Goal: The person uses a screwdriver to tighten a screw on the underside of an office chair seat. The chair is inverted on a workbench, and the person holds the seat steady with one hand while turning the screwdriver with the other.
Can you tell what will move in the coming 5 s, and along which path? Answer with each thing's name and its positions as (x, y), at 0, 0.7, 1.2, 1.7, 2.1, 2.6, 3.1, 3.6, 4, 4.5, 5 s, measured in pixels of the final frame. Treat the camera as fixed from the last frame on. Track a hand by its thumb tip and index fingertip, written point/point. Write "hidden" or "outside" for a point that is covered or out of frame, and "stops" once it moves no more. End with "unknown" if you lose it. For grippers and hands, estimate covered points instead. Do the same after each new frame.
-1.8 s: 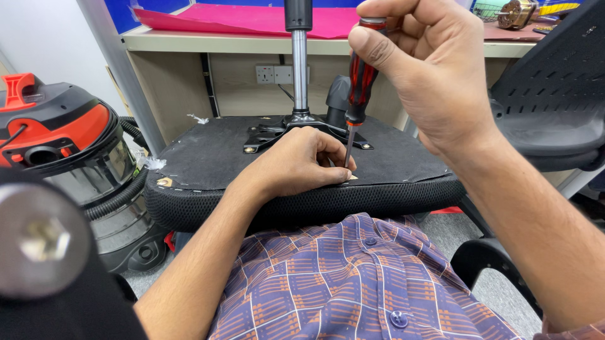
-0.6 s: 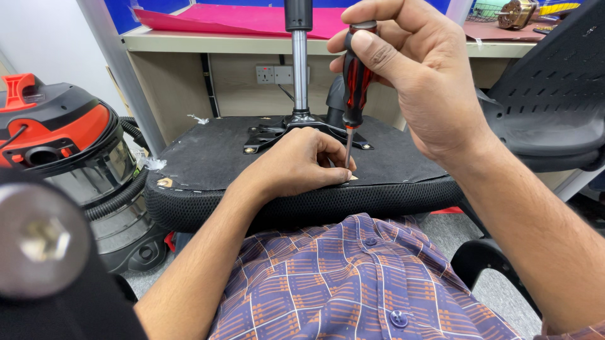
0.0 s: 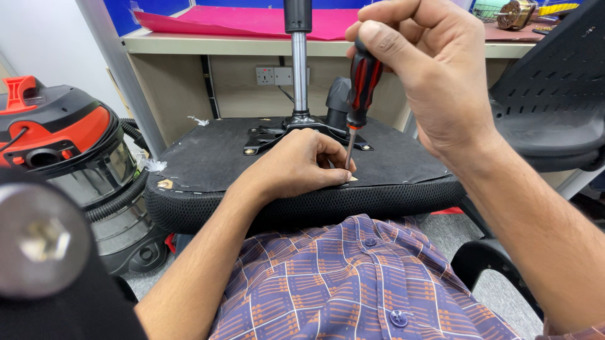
red and black screwdriver: (361, 96) (360, 96) (359, 94) (360, 94) (363, 94) (359, 100) (362, 93) (359, 100) (371, 92) (369, 101) (364, 115)
right hand: (373, 30)/(367, 24) (352, 35)/(362, 22) (362, 38)/(361, 31) (359, 34)/(361, 27) (359, 32)/(364, 22) (343, 53)/(361, 42) (356, 30)/(365, 26) (346, 51)/(357, 40) (367, 30)/(382, 30) (381, 50)/(389, 44) (352, 71)/(381, 68)

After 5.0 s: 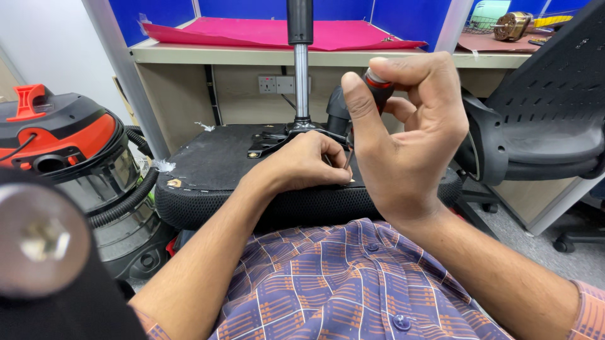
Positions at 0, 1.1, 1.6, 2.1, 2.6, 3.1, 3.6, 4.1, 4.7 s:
red and black screwdriver: (363, 118) (368, 106) stops
left hand: (347, 181)/(341, 178) (345, 179)/(346, 175) (343, 180)/(344, 177) (343, 180)/(344, 176) (344, 179)/(345, 176) (347, 179)/(349, 169) (349, 178)/(351, 168) (344, 180)/(344, 174) (344, 181)/(345, 175)
right hand: (352, 77)/(379, 75) (372, 50)/(381, 50) (360, 54)/(370, 43) (378, 58)/(380, 48) (376, 60)/(387, 59) (372, 67)/(380, 60) (362, 66)/(380, 54) (364, 55)/(378, 56) (368, 61)/(373, 54)

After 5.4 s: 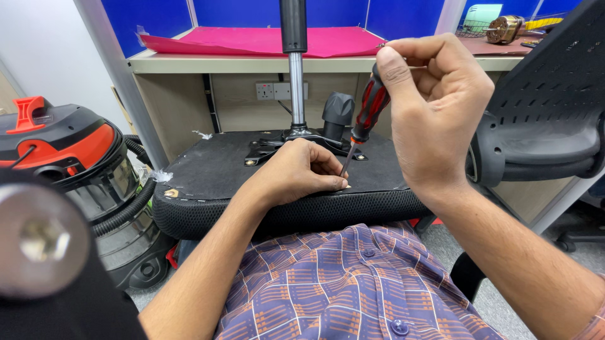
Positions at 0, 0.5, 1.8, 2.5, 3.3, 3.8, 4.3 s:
red and black screwdriver: (370, 110) (370, 110) (362, 109) (361, 107) (377, 116) (368, 122) (366, 122)
right hand: (386, 52)/(389, 56) (385, 48)/(398, 48) (364, 68)/(387, 33) (370, 76)/(371, 52) (389, 70)/(401, 59) (380, 86)/(382, 66) (357, 92)/(371, 69)

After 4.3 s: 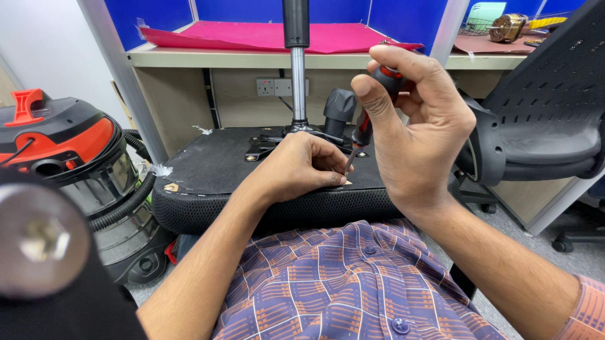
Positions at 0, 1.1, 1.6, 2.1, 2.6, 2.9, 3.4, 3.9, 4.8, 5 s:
red and black screwdriver: (366, 120) (362, 122) (358, 121) (354, 124) (348, 136) (362, 122) (359, 115) (364, 107) (359, 107) (364, 114)
right hand: (358, 90)/(372, 67) (354, 88)/(363, 59) (346, 91)/(360, 60) (329, 103)/(348, 71) (337, 119)/(338, 77) (353, 87)/(355, 59) (360, 80)/(359, 51) (356, 85)/(377, 47) (357, 81)/(367, 37) (342, 88)/(367, 45)

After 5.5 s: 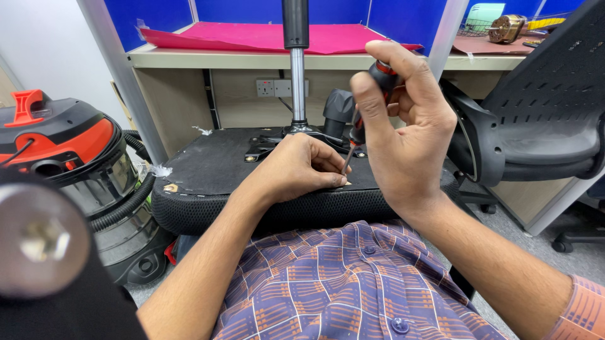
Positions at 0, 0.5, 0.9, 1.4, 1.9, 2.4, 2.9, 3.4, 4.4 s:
red and black screwdriver: (362, 117) (363, 117) (360, 122) (356, 121) (359, 122) (355, 117) (346, 119) (345, 124) (331, 131)
right hand: (360, 84)/(368, 51) (351, 81)/(366, 55) (344, 88)/(359, 71) (343, 95)/(365, 77) (346, 91)/(366, 69) (345, 82)/(359, 62) (334, 101)/(344, 66) (329, 104)/(341, 79) (303, 125)/(308, 93)

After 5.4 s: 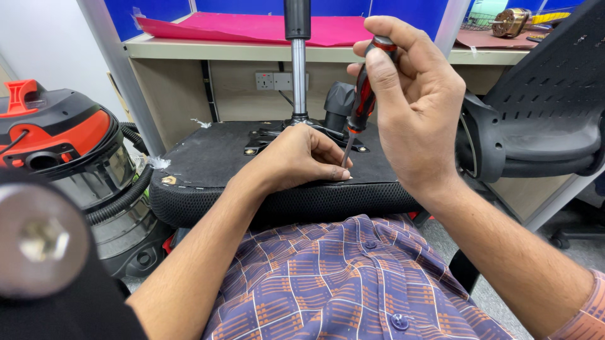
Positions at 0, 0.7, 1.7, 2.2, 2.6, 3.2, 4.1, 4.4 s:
red and black screwdriver: (363, 99) (363, 102) (368, 102) (364, 107) (348, 112) (347, 118) (357, 111) (350, 108)
right hand: (374, 60)/(372, 27) (354, 63)/(361, 29) (366, 55)/(371, 44) (350, 65)/(364, 48) (325, 91)/(335, 61) (327, 94)/(329, 76) (345, 70)/(353, 44) (341, 80)/(355, 54)

